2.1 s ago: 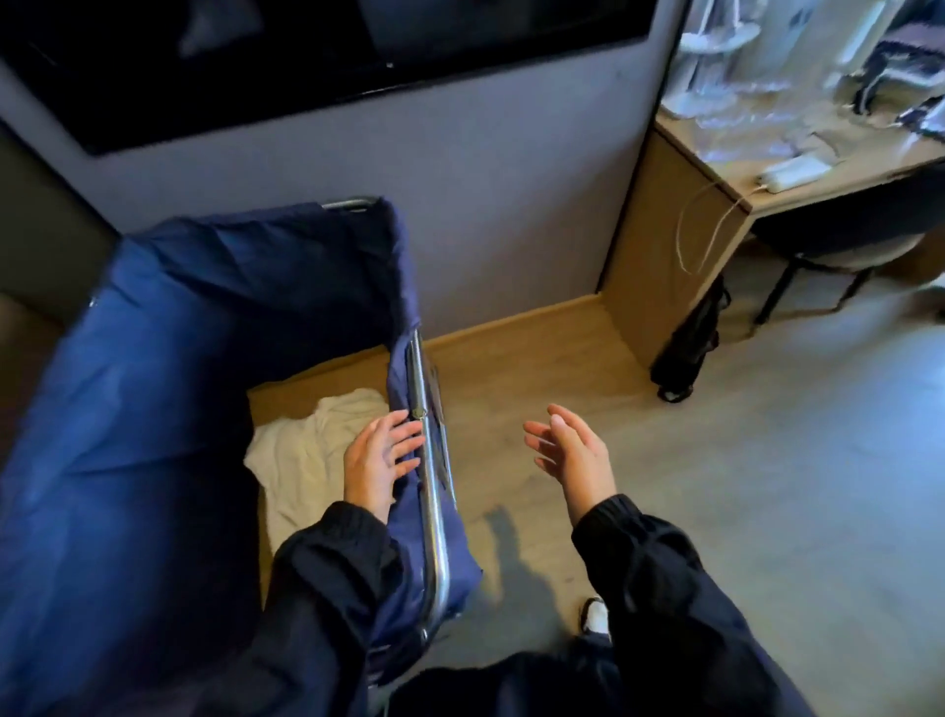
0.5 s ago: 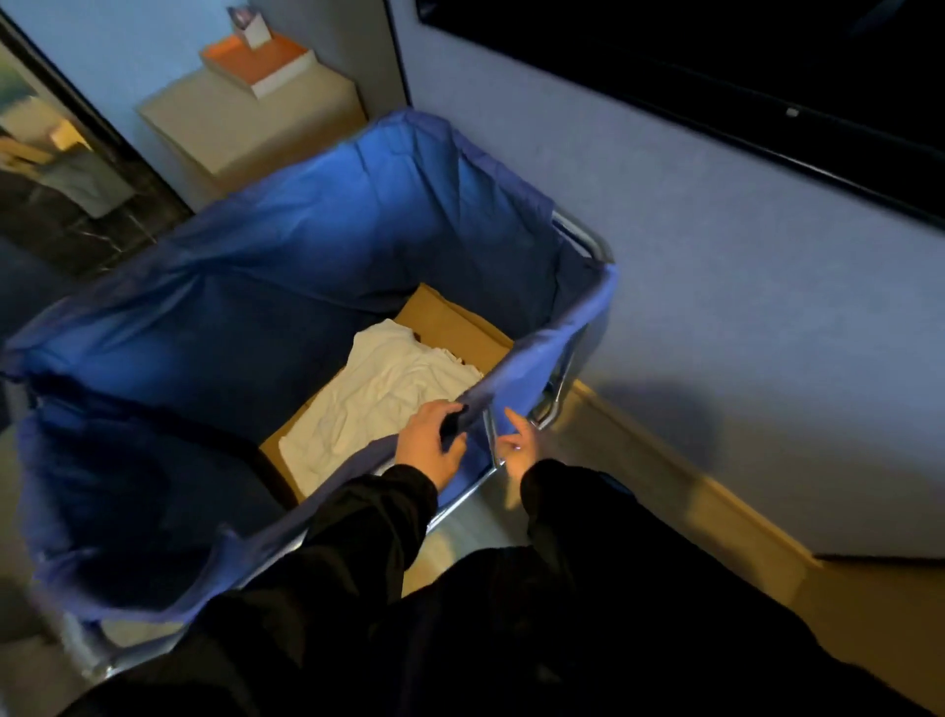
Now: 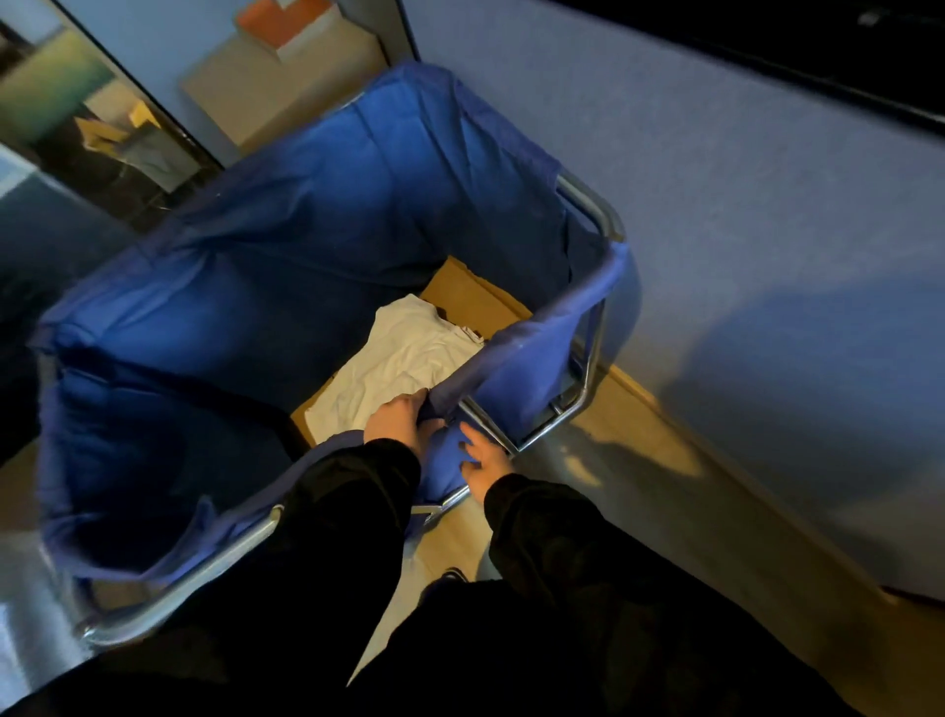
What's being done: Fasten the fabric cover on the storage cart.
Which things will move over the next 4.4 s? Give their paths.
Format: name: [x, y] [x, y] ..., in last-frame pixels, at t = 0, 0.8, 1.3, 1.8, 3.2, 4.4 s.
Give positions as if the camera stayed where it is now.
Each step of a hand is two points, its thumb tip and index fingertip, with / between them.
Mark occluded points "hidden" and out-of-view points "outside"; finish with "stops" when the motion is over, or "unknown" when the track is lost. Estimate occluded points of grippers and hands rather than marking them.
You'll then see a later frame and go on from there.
blue fabric cover: [317, 318] [341, 314] [368, 348] [370, 361] [406, 349] [415, 340]
left hand: [439, 414]/[429, 397] [442, 414]/[424, 392] [451, 412]/[428, 387] [446, 428]/[454, 411] [448, 413]/[451, 420] [456, 407]/[447, 412]
right hand: [469, 465]/[464, 428] [453, 443]/[455, 426] [436, 435]/[457, 422] [440, 427]/[456, 424] [452, 418]/[448, 404] [454, 409]/[460, 401]

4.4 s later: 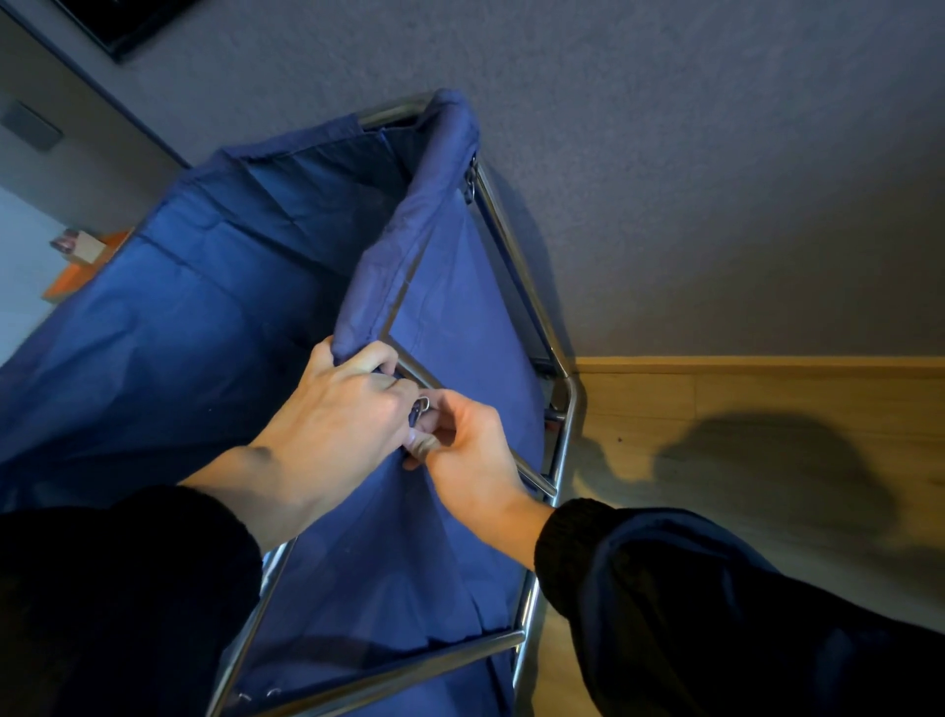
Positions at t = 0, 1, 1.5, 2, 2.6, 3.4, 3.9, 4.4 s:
metal storage cart: [317, 414] [317, 414] [317, 414] [317, 414] [317, 414] [172, 560] outside outside
blue fabric cover: [288, 370] [294, 360] [293, 352] [296, 353] [280, 373] [111, 538] outside outside
left hand: [396, 416]/[384, 427] [408, 401]/[383, 424] [366, 443]/[381, 435] [368, 438]/[373, 427] [401, 378]/[401, 384] [354, 529]/[315, 449] outside outside
right hand: [401, 428]/[397, 406] [389, 435]/[385, 410] [412, 426]/[385, 395] [398, 421]/[389, 423] [424, 424]/[383, 409] [384, 443]/[357, 378] outside/[313, 624] outside

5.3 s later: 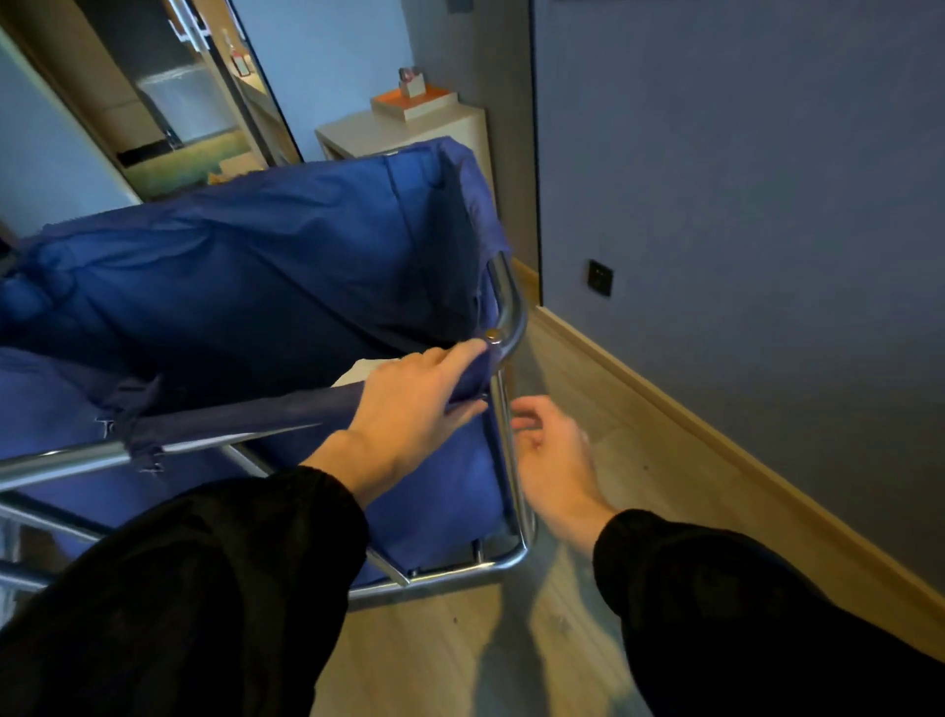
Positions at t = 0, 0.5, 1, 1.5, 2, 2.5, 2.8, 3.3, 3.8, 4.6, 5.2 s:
metal storage cart: [281, 370] [319, 387] stops
blue fabric cover: [273, 325] [342, 337] [360, 449] [375, 484] [397, 489] [398, 486] [402, 490] [395, 488] [392, 487] [404, 492] [402, 484]
left hand: [486, 397]/[482, 336] [483, 389]/[480, 343] [468, 414]/[482, 387] [453, 423]/[467, 388] [459, 403]/[447, 396] [450, 407]/[449, 412] [443, 416]/[457, 423] [461, 415]/[460, 412] [444, 403]/[437, 402] [451, 417]/[456, 423] [462, 418]/[468, 423]
right hand: [530, 437]/[512, 401] [445, 442]/[457, 404] [450, 418]/[464, 423] [446, 425]/[467, 388] [443, 423]/[461, 419] [448, 428]/[468, 385] [452, 426]/[459, 398] [440, 428]/[467, 386] [443, 416]/[463, 375] [462, 467]/[446, 392] [446, 433]/[453, 387]

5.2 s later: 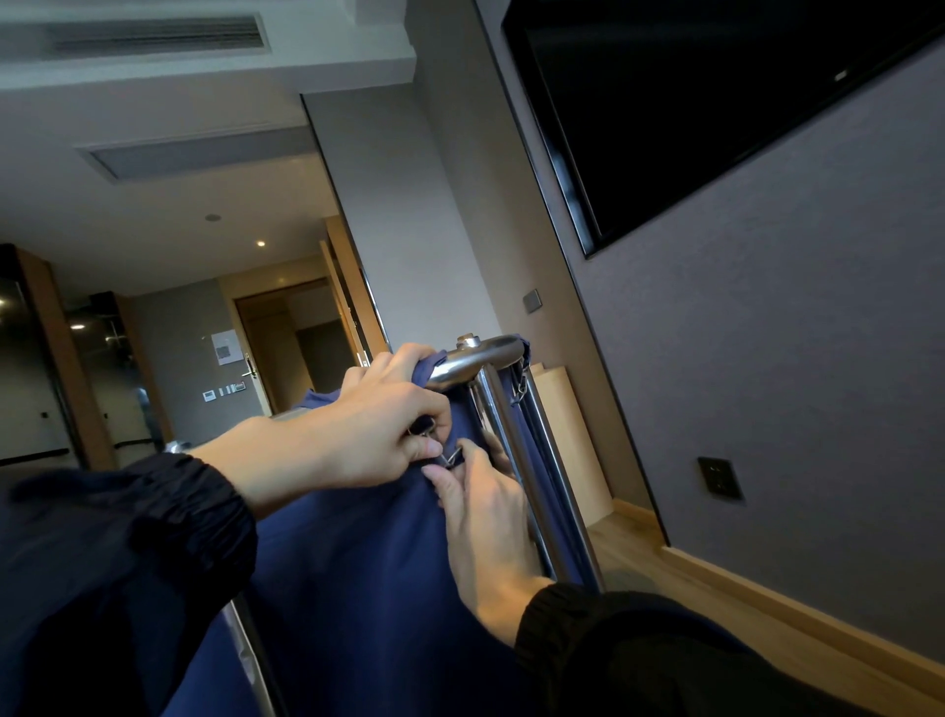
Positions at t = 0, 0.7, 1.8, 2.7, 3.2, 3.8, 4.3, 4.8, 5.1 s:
metal storage cart: [354, 540] [354, 540] [354, 540] [354, 540] [354, 540] [354, 540] [354, 540] [324, 512] [320, 497]
blue fabric cover: [362, 540] [358, 548] [361, 545] [357, 530] [357, 534] [347, 545] [301, 367] [328, 338] [332, 334]
left hand: [445, 441]/[449, 441] [437, 446]/[446, 445] [426, 435]/[430, 438] [436, 422]/[423, 427] [433, 425]/[433, 437] [425, 406]/[415, 423] [408, 326]/[394, 316] [427, 349]/[435, 347] [459, 346]/[457, 356]
right hand: [424, 462]/[448, 429] [420, 464]/[440, 429] [420, 446]/[429, 443] [413, 446]/[432, 428] [405, 444]/[423, 433] [417, 453]/[428, 416] [411, 332]/[424, 370] [472, 318]/[472, 340] [442, 315]/[457, 366]

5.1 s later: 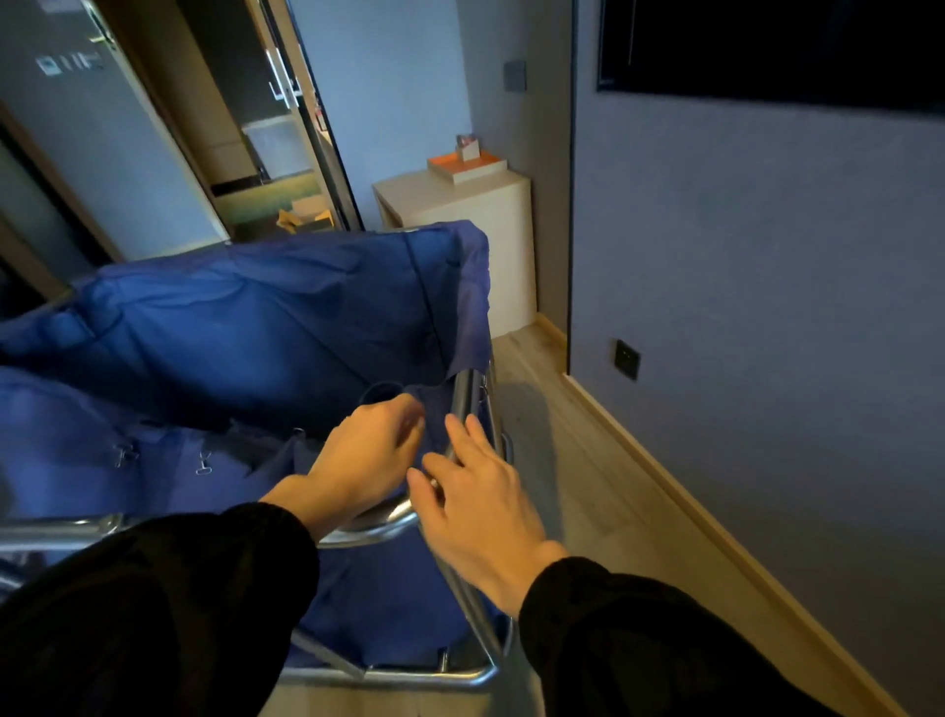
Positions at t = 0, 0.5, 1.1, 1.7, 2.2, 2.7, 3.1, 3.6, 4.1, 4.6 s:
metal storage cart: [273, 451] [226, 482] [166, 525] [242, 631] stops
blue fabric cover: [273, 399] [223, 437] [205, 488] [249, 592] [249, 620] [256, 627] [260, 625] [262, 613] [259, 639] [249, 643]
left hand: [421, 419]/[417, 425] [394, 458]/[396, 414] [312, 511]/[337, 484] [279, 551]/[297, 522] [234, 561]/[260, 545] [204, 595]/[218, 583] [221, 581]/[242, 534] [192, 593]/[192, 567] [233, 602]/[215, 567] [247, 607]/[217, 573]
right hand: [409, 468]/[418, 463] [374, 585]/[346, 563] [287, 567]/[291, 558] [263, 580]/[267, 581] [247, 597]/[237, 609] [186, 623]/[213, 620] [196, 622]/[218, 611] [209, 624]/[221, 587] [239, 640]/[235, 588] [242, 607]/[238, 580]

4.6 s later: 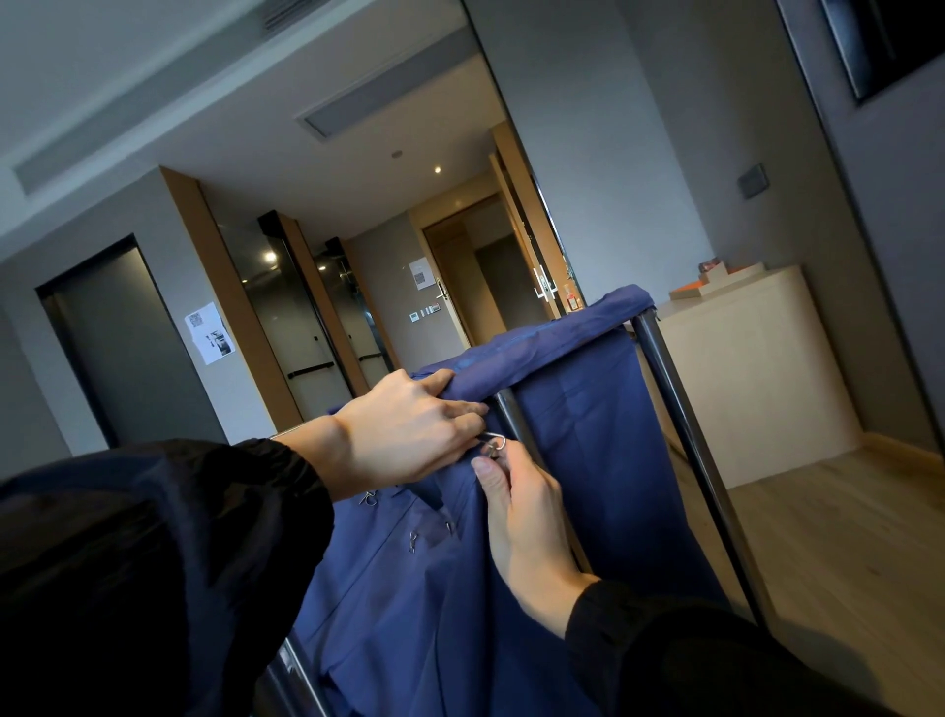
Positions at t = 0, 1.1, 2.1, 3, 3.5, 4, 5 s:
metal storage cart: [472, 525] [472, 525] [472, 525] [385, 407] [349, 428] [243, 473] [304, 415]
blue fabric cover: [480, 517] [484, 515] [467, 504] [398, 333] [375, 342] [296, 379] [403, 336]
left hand: [483, 438]/[461, 431] [488, 437]/[464, 431] [481, 406]/[474, 398] [419, 352]/[415, 375] [282, 421]/[276, 445] [153, 487]/[138, 518] [390, 368]/[399, 368]
right hand: [479, 454]/[477, 457] [472, 447]/[465, 452] [493, 402]/[487, 421] [450, 396]/[457, 377] [296, 463]/[345, 445] [180, 474]/[172, 481] [445, 345]/[426, 364]

